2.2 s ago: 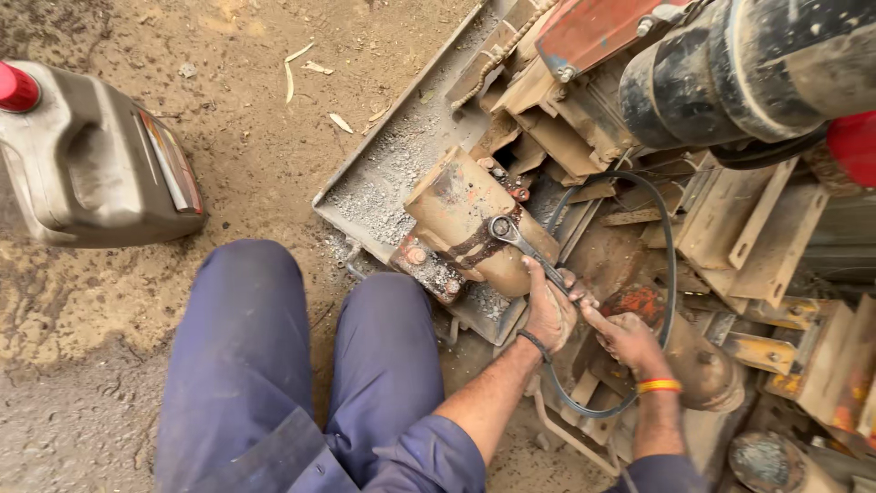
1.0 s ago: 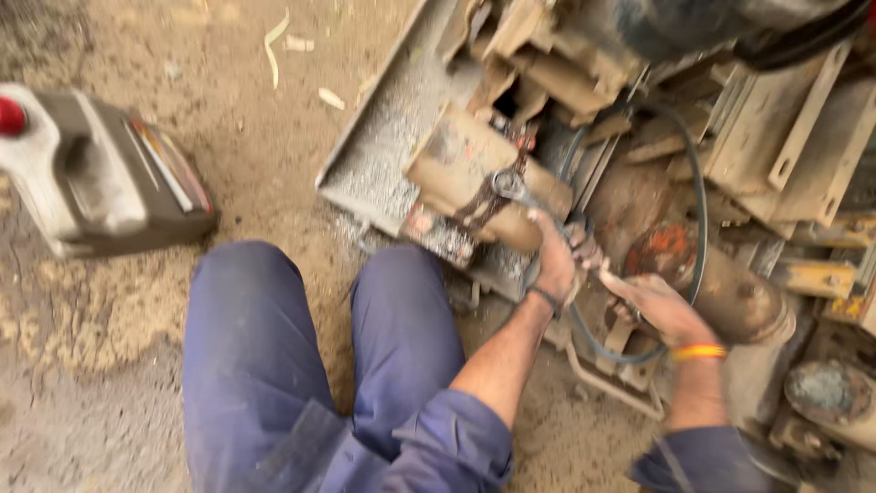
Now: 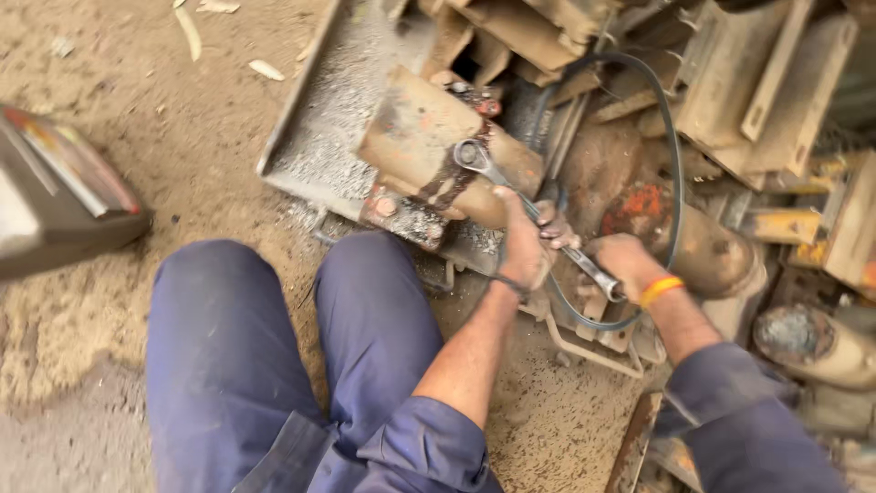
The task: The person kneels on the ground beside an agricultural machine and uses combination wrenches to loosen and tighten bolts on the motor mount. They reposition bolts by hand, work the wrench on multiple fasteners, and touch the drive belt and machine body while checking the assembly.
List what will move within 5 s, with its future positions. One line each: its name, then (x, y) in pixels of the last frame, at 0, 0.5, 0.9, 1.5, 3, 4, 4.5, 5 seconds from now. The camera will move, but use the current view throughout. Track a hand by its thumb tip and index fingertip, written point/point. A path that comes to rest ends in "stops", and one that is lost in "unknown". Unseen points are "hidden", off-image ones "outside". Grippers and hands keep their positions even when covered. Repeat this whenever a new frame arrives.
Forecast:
steel ring wrench: (542, 219) (546, 222) (546, 219) (541, 220) (545, 226) (540, 238) (602, 326) (491, 432)
left hand: (491, 188)/(536, 224) (498, 187)/(539, 224) (497, 188)/(538, 227) (515, 189)/(544, 199) (502, 199)/(545, 231) (500, 202)/(545, 239) (348, 168)/(369, 148) (364, 144)/(362, 94)
right hand: (583, 262)/(576, 259) (582, 255)/(577, 260) (608, 227)/(608, 231) (577, 257)/(583, 276) (570, 265)/(577, 276) (561, 275)/(565, 287) (592, 354)/(564, 376) (486, 449)/(500, 448)

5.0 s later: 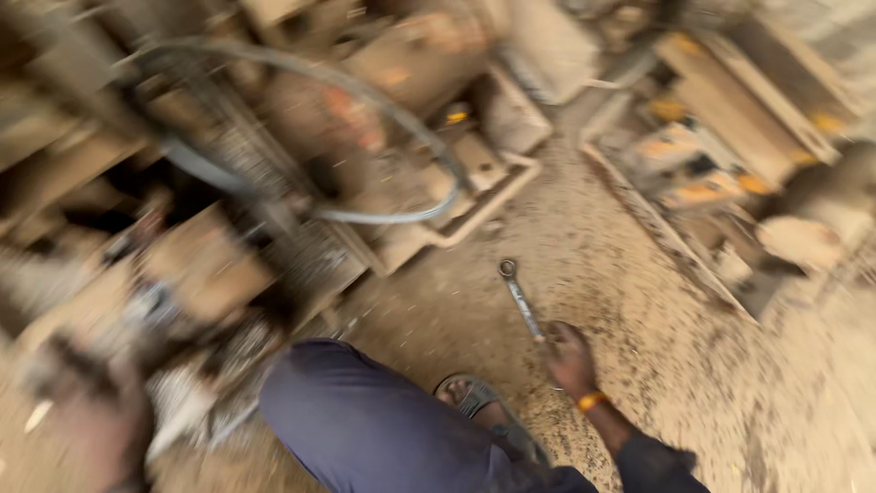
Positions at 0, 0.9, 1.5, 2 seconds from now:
steel ring wrench: (531, 323) (537, 300) (537, 300) hidden
left hand: (128, 357)/(63, 344) (378, 492)/(370, 462) (360, 321)/(337, 298) (350, 238)/(310, 239)
right hand: (538, 340)/(547, 324) (441, 223)/(453, 220) (442, 212)/(461, 217) (446, 212)/(459, 217)

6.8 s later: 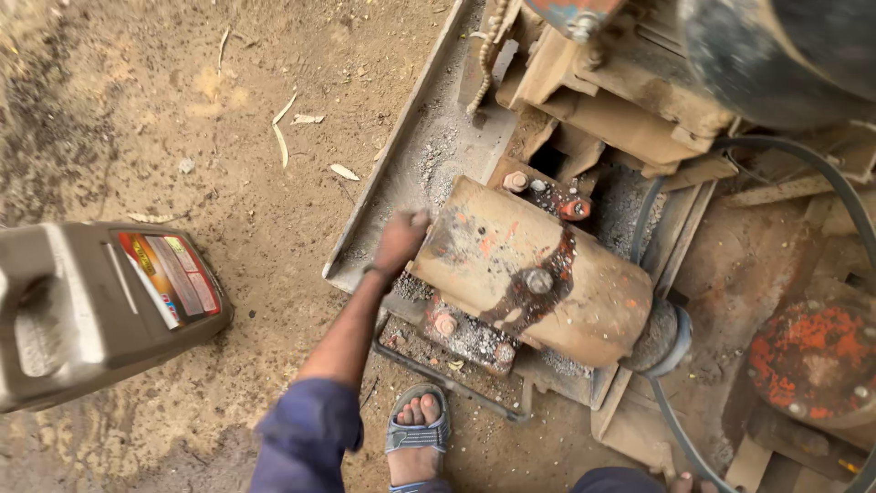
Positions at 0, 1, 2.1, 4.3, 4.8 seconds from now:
handful of grey gravel: (415, 223) (514, 242) (541, 213) hidden hidden
left hand: (426, 211)/(423, 229) (540, 253)/(511, 262) (540, 178)/(531, 188) (451, 201)/(438, 157) (453, 211)/(427, 167)

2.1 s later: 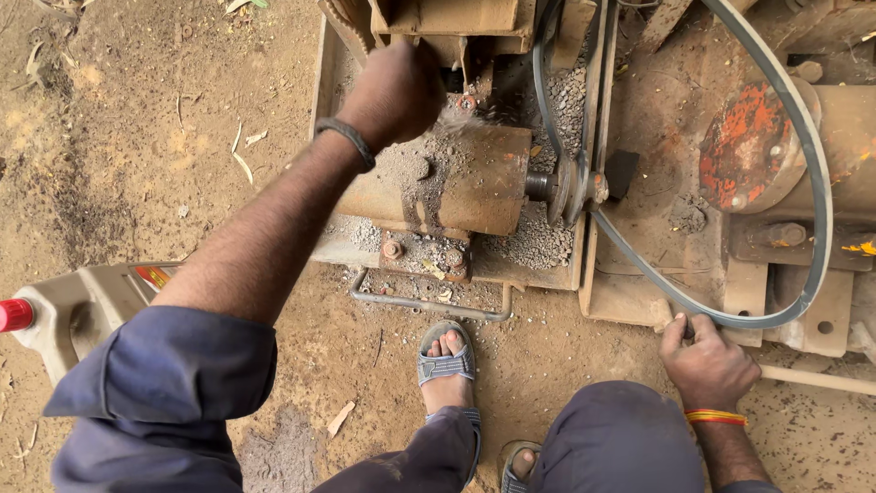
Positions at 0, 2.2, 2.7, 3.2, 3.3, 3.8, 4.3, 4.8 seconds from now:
handful of grey gravel: (435, 110) hidden hidden hidden hidden hidden hidden (339, 269)
left hand: (416, 77)/(416, 91) (395, 150)/(367, 115) (396, 156)/(361, 128) (405, 152)/(382, 125) (401, 151)/(391, 128) (396, 152)/(409, 140) (386, 162)/(402, 166) (370, 241)/(359, 271)

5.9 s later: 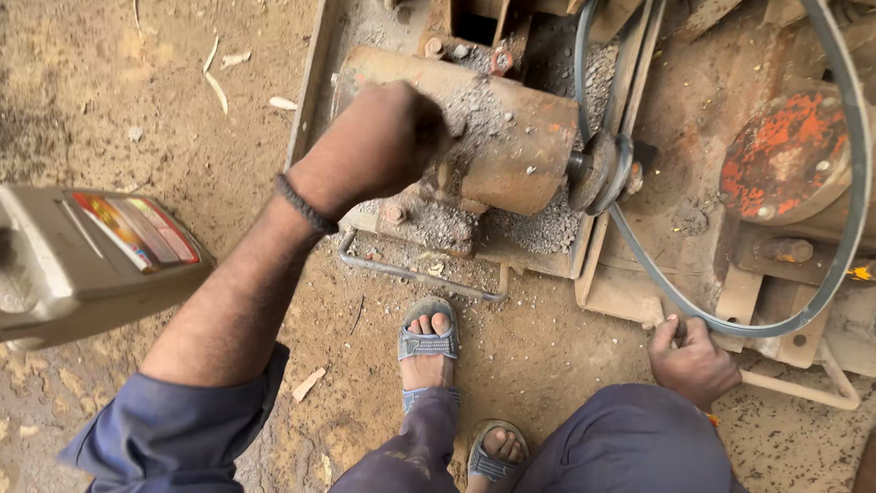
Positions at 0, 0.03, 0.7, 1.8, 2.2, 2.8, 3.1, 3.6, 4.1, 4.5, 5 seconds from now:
handful of grey gravel: (435, 126) (436, 126) hidden hidden hidden hidden hidden (371, 203) (332, 211) (444, 160) (394, 177)
left hand: (424, 121)/(440, 134) (427, 118)/(445, 130) (519, 250)/(481, 169) (514, 223)/(446, 165) (526, 249)/(460, 186) (373, 169)/(337, 139) (381, 202)/(367, 160) (400, 220)/(398, 197) (363, 192)/(375, 188) (393, 110)/(420, 103) (387, 175)/(391, 155)

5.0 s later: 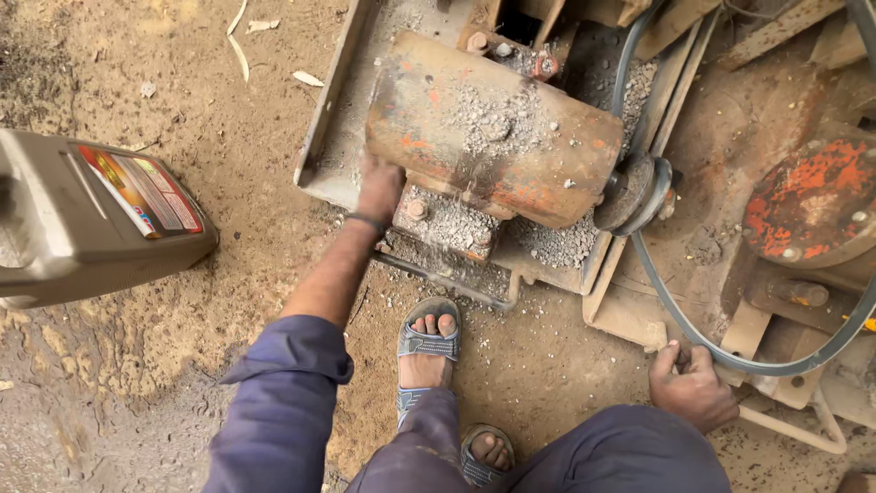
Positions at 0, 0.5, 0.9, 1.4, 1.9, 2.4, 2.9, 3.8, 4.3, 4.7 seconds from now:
handful of grey gravel: (419, 174) (380, 179) (358, 182) (454, 143) (453, 150) hidden hidden hidden hidden hidden
left hand: (405, 168)/(411, 148) (384, 173)/(354, 155) (376, 189)/(372, 191) (439, 121)/(453, 123) (450, 137)/(462, 141) (328, 173)/(326, 161) (352, 179)/(354, 169) (511, 300)/(482, 234) (462, 288)/(463, 278) (335, 192)/(333, 172)

